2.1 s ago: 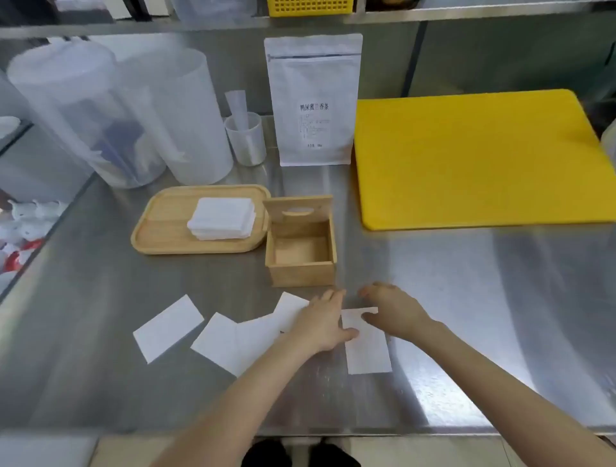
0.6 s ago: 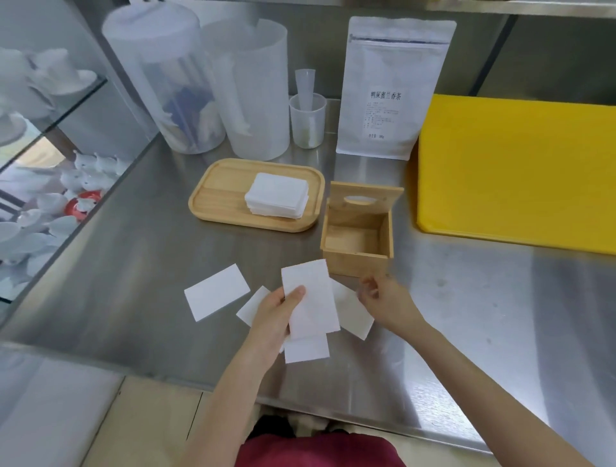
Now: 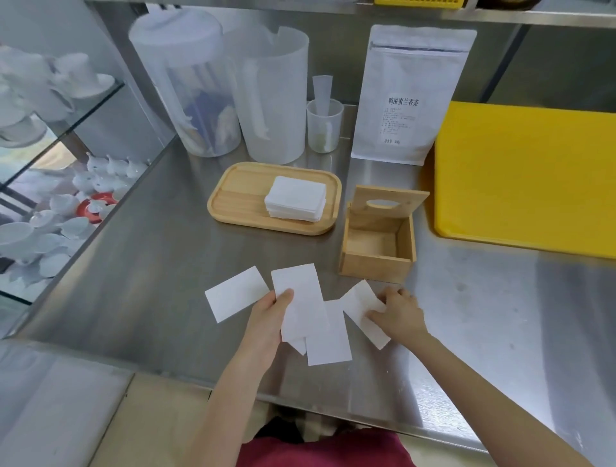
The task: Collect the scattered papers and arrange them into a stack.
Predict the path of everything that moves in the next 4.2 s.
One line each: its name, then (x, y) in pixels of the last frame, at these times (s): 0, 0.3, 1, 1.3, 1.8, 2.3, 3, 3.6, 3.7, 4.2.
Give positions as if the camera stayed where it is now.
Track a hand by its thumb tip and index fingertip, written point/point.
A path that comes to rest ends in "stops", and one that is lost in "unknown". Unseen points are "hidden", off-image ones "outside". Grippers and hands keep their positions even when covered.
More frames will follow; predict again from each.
white paper napkin: (367, 313) (363, 293) (285, 306) (281, 309) (267, 302) (266, 306) hidden hidden hidden hidden
white paper napkin: (328, 333) (328, 333) (328, 333) (328, 333) (322, 333) (322, 328) (273, 305) (249, 313) (245, 315) (233, 316)
white paper napkin: (296, 342) (296, 342) (296, 342) (296, 342) (296, 342) (296, 342) (296, 342) (296, 342) (289, 326) (278, 310)
left hand: (291, 290)/(304, 287) (289, 294)/(303, 290) (272, 295)/(289, 290) (269, 299)/(284, 290) (253, 295)/(265, 286) (253, 299)/(264, 289) (256, 299)/(270, 290) (240, 308)/(252, 296) (237, 310)/(247, 300) (227, 312)/(234, 304)
right hand: (371, 309)/(381, 298) (364, 287)/(364, 280) (298, 296)/(299, 294) (295, 295)/(293, 295) (318, 325)/(343, 305) (328, 321)/(337, 309) (280, 294)/(285, 280) (301, 298)/(303, 295) (300, 311)/(309, 301) (298, 299)/(297, 293)

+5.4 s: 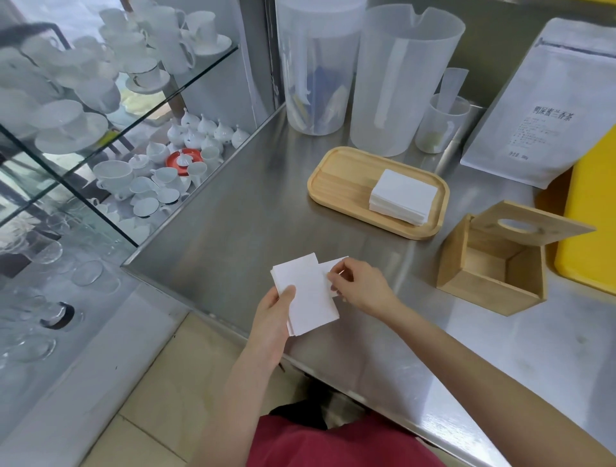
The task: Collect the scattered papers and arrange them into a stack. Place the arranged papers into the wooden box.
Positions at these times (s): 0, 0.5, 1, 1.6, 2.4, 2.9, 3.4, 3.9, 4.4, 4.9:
white paper napkin: (305, 294) (265, 282) (275, 274) hidden hidden hidden hidden hidden hidden hidden
white paper napkin: (330, 272) (324, 279) (324, 249) (303, 271) (347, 273) (416, 281) (499, 277) (508, 263) (499, 272) (491, 273)
wooden box lid with oval hole: (525, 224) (525, 224) (525, 224) (525, 224) (525, 224) (525, 224) (525, 224) (525, 224) (525, 224) (513, 240)
left hand: (293, 286)/(304, 278) (267, 277)/(277, 274) (275, 273)/(286, 269) (289, 258)/(306, 260) (344, 266)/(356, 262) (405, 267)/(412, 263) (466, 257)/(461, 255) (493, 246)/(484, 228) (481, 251)/(479, 240) (476, 259)/(466, 252)
right hand: (331, 269)/(330, 274) (330, 276)/(325, 255) (332, 239)/(332, 238) (312, 262)/(316, 263) (367, 256)/(362, 252) (422, 303)/(419, 299) (523, 274)/(541, 276) (533, 260)/(526, 252) (526, 264)/(513, 269) (508, 260)/(502, 260)

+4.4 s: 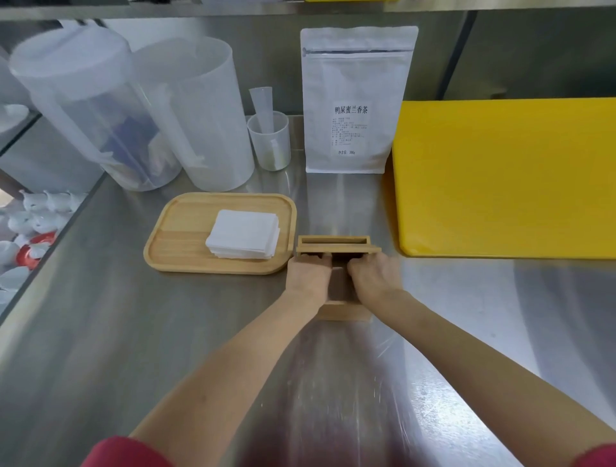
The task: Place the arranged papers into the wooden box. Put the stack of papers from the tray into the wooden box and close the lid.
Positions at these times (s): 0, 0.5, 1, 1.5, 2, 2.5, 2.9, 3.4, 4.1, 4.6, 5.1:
thick stack of white paper napkins: (244, 234) (244, 234) (244, 234) (244, 234) (244, 234) (246, 232) (250, 233) (255, 238) (234, 235) (256, 262) (284, 277)
wooden box lid with oval hole: (338, 248) (338, 252) (337, 233) (335, 220) stops
left hand: (322, 270)/(322, 255) (321, 278)/(317, 270) (308, 237)/(297, 245) (308, 220)/(299, 222) (277, 234)/(279, 233) (223, 227)/(213, 217) (224, 223)/(211, 230) (237, 222)/(230, 237) (204, 227)/(216, 225) (229, 255)/(242, 252) (256, 264)/(266, 265)
right hand: (361, 268)/(357, 274) (349, 269)/(349, 266) (357, 233)/(369, 255) (363, 221)/(369, 227) (349, 234)/(348, 242) (248, 228)/(270, 223) (253, 229)/(273, 235) (253, 241)/(275, 238) (232, 221)/(250, 236) (266, 258)/(256, 259) (303, 272)/(294, 282)

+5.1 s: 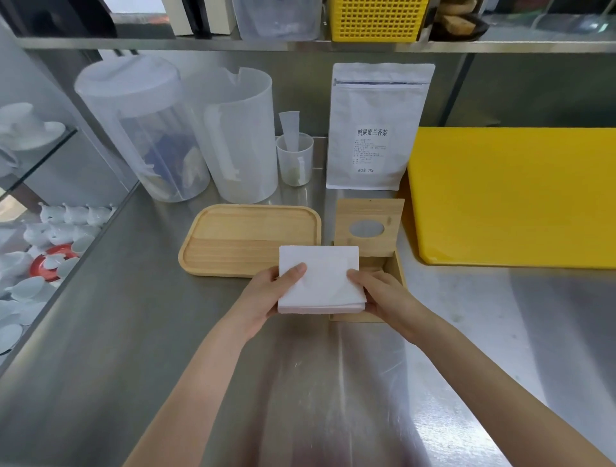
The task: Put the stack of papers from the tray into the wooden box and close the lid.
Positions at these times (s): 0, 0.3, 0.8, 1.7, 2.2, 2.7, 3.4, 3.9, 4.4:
thick stack of white paper napkins: (321, 278) (334, 275) (370, 270) (370, 272) (370, 274) (373, 273) (369, 274) stops
left hand: (304, 262)/(307, 266) (317, 255)/(316, 262) (347, 259)/(346, 262) (346, 263)/(347, 273) (351, 263)/(332, 262) (362, 280)/(353, 239) (360, 285)/(352, 255) (362, 301)/(359, 275) (363, 288)/(348, 263)
right hand: (345, 270)/(339, 278) (353, 262)/(343, 271) (385, 259)/(386, 272) (381, 258)/(400, 260) (380, 262)/(403, 254) (375, 277)/(378, 244) (378, 278)/(370, 263) (400, 302)/(367, 284) (384, 282)/(374, 269)

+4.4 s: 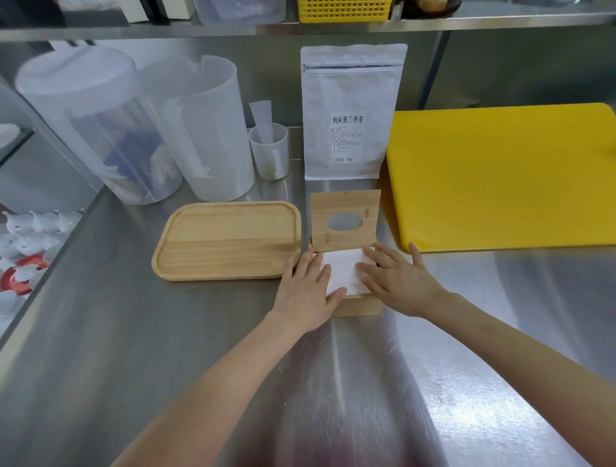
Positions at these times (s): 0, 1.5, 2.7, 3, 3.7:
wooden box lid with oval hole: (345, 221) (340, 220) (341, 264) stops
left hand: (343, 284)/(328, 258) (320, 212)/(315, 179) (310, 294)/(315, 283) (321, 300)/(315, 268) (319, 279)/(309, 247)
right hand: (364, 276)/(355, 262) (373, 203)/(365, 181) (369, 296)/(357, 282) (365, 299)/(360, 277) (357, 288)/(362, 249)

